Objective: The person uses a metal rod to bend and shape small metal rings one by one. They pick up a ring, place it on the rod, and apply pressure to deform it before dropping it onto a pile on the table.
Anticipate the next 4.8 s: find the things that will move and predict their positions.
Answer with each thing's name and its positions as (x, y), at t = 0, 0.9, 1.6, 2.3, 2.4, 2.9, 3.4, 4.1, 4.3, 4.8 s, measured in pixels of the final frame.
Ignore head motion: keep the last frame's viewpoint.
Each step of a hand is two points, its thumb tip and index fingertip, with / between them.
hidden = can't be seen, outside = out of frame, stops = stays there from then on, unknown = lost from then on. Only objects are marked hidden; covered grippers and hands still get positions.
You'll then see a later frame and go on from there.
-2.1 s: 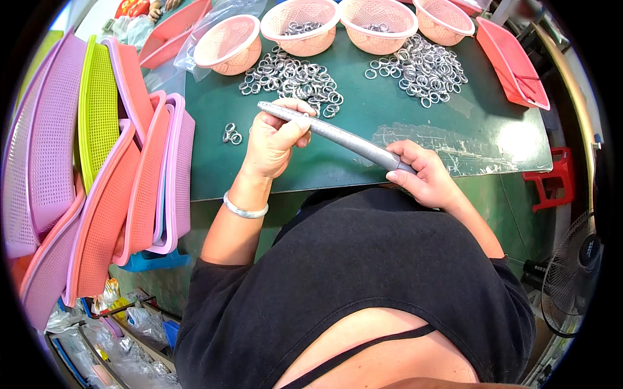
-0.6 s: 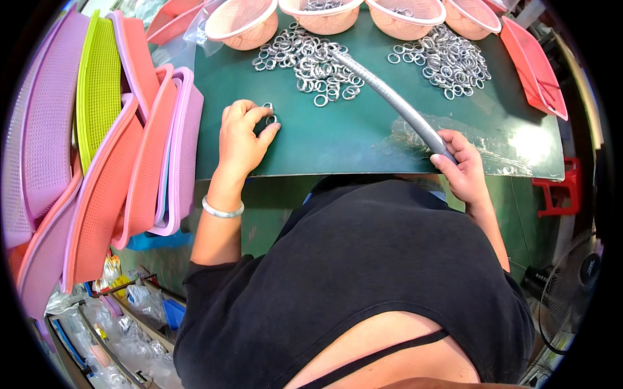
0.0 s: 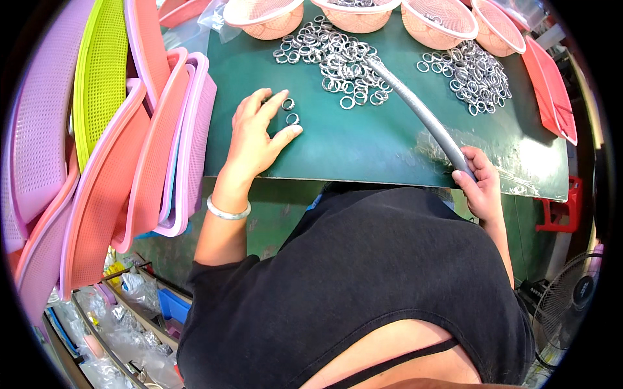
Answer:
tapered metal rod: (424, 114) (418, 119) (411, 135) (412, 142) (412, 141) (410, 137) (392, 123) (389, 131) (398, 129) (411, 127)
small silver ring: (292, 119) (292, 119) (292, 119) (292, 119) (292, 119) (292, 119) (292, 119) (282, 110) (280, 109) (275, 105)
small silver ring: hidden (343, 101) (349, 82) (351, 88) (353, 88) (374, 100) (386, 109) (310, 85) (293, 119) (292, 124)
left hand: (290, 128)/(282, 95) (339, 110)/(339, 105) (339, 87)/(341, 67) (349, 93)/(346, 78) (350, 96)/(348, 81) (364, 105)/(345, 66) (377, 114)/(362, 66) (317, 94)/(304, 66) (299, 122)/(293, 104) (271, 124)/(273, 108)
right hand: (455, 173)/(456, 154) (451, 175)/(453, 156) (451, 188)/(454, 168) (451, 194)/(457, 172) (451, 194)/(457, 172) (446, 191)/(452, 168) (432, 178)/(438, 155) (433, 183)/(438, 160) (438, 181)/(442, 160) (446, 181)/(451, 158)

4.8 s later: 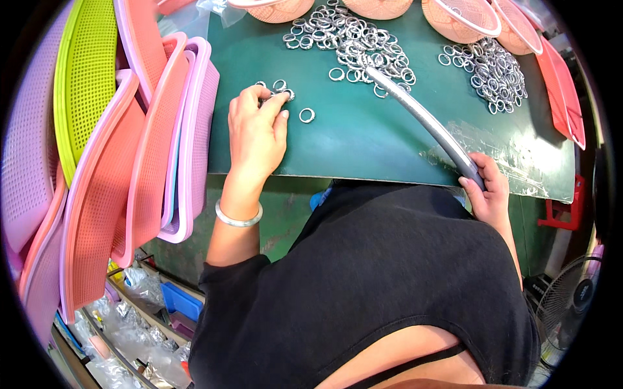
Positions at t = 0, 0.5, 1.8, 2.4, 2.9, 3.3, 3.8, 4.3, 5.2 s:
small silver ring: (288, 94) (285, 110) stops
small silver ring: (307, 115) (307, 115) (336, 128) (385, 144) stops
small silver ring: (337, 74) (337, 74) (337, 74) (335, 78) (353, 61) (367, 62) (373, 69) (375, 70) (381, 63)
left hand: (281, 115)/(284, 98) (291, 135)/(281, 121) (334, 144)/(335, 133) (333, 84)/(335, 70) (346, 65)/(358, 54) (363, 64)/(369, 52) (369, 66)/(378, 60) (372, 69)/(379, 61) (381, 79)/(373, 50)

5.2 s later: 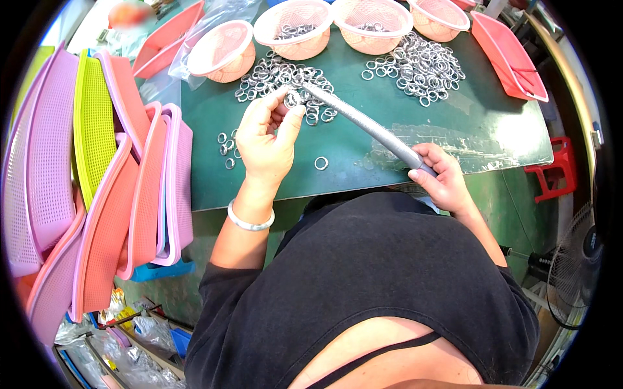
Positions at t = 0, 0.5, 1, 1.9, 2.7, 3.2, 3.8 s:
tapered metal rod: (372, 127) (372, 128) (372, 127) (367, 133) (346, 135) (348, 136) (418, 88)
small silver ring: (293, 99) (297, 102) (298, 103) (291, 96) (338, 132) (341, 132) (349, 3)
left hand: (300, 111)/(288, 91) (305, 111)/(292, 97) (307, 111)/(292, 100) (292, 106)/(293, 86) (331, 140)/(336, 119) (335, 141)/(340, 120) (351, 11)/outside
right hand: (413, 173)/(411, 154) (411, 174)/(411, 155) (412, 174)/(411, 155) (413, 179)/(411, 159) (399, 176)/(400, 153) (400, 176)/(402, 152) (433, 152)/(432, 135)

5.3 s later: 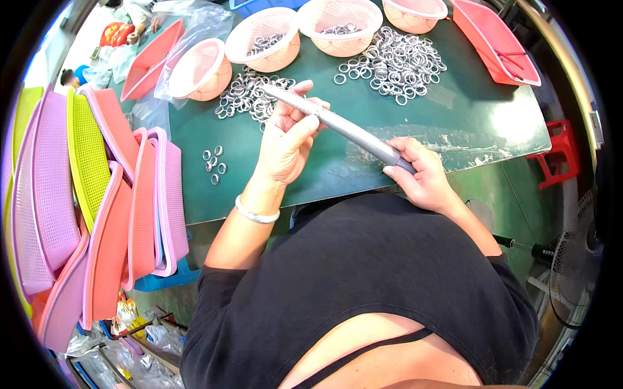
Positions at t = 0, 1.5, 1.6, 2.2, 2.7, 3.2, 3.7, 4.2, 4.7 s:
tapered metal rod: (341, 124) (360, 106) (355, 105) (350, 114) (352, 115) (349, 119) stops
small silver ring: (318, 113) (241, 48) hidden hidden hidden hidden hidden hidden hidden
small silver ring: hidden hidden hidden (293, 88) (281, 83) (284, 80) (285, 80) (278, 82) (278, 86)
left hand: (312, 119)/(303, 84) (259, 55)/(255, 47) (290, 96)/(288, 83) (292, 91)/(291, 89) (280, 84)/(282, 81) (277, 83)/(277, 73) (275, 85)/(279, 74) (272, 87)/(275, 73) (270, 89)/(274, 76)

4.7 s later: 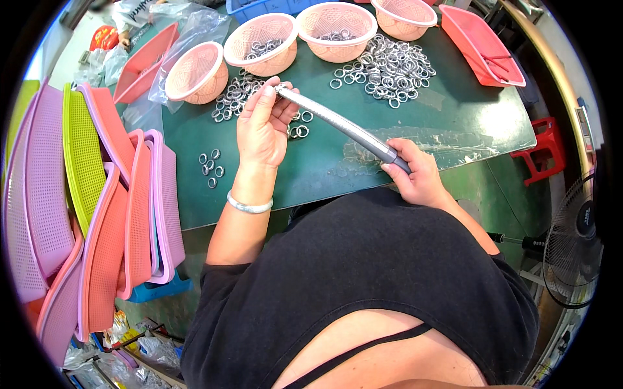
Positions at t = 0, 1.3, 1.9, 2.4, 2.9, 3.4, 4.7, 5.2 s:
tapered metal rod: (345, 124) (344, 122) (355, 117) (350, 125) (349, 123) (347, 129) stops
small silver ring: (278, 89) (230, 57) hidden hidden hidden hidden hidden hidden
small silver ring: (302, 130) (302, 130) (308, 116) (283, 86) (322, 103) (330, 113) (240, 161) (241, 161)
left hand: (271, 92)/(275, 80) (228, 62)/(218, 49) (307, 117)/(301, 109) (278, 88)/(275, 86) (314, 110)/(308, 81) (327, 125)/(318, 85) (241, 161)/(232, 147) (281, 136)/(274, 125)

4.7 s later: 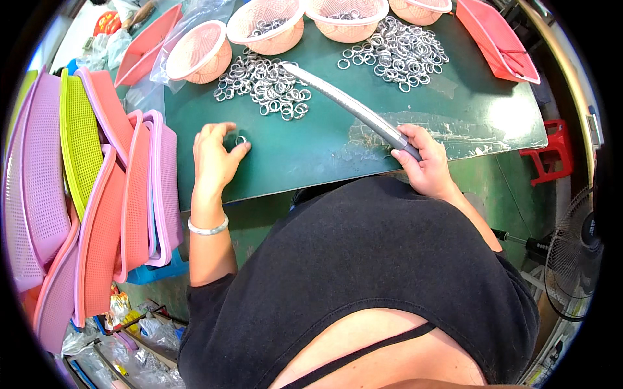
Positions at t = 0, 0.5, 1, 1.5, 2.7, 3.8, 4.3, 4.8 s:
tapered metal rod: (355, 108) (355, 113) (347, 123) (338, 122) (372, 101) (362, 111) (350, 110) (349, 111)
small silver ring: hidden (283, 112) (280, 94) (316, 114) (256, 37) hidden hidden hidden
small silver ring: hidden hidden hidden hidden hidden (299, 70) (331, 98) (308, 87)
left hand: (242, 142)/(234, 127) (285, 116)/(278, 106) (280, 101)/(282, 83) (312, 125)/(317, 104) (266, 39)/(257, 28) (297, 77)/(301, 59) (325, 104)/(331, 88) (306, 93)/(312, 80)

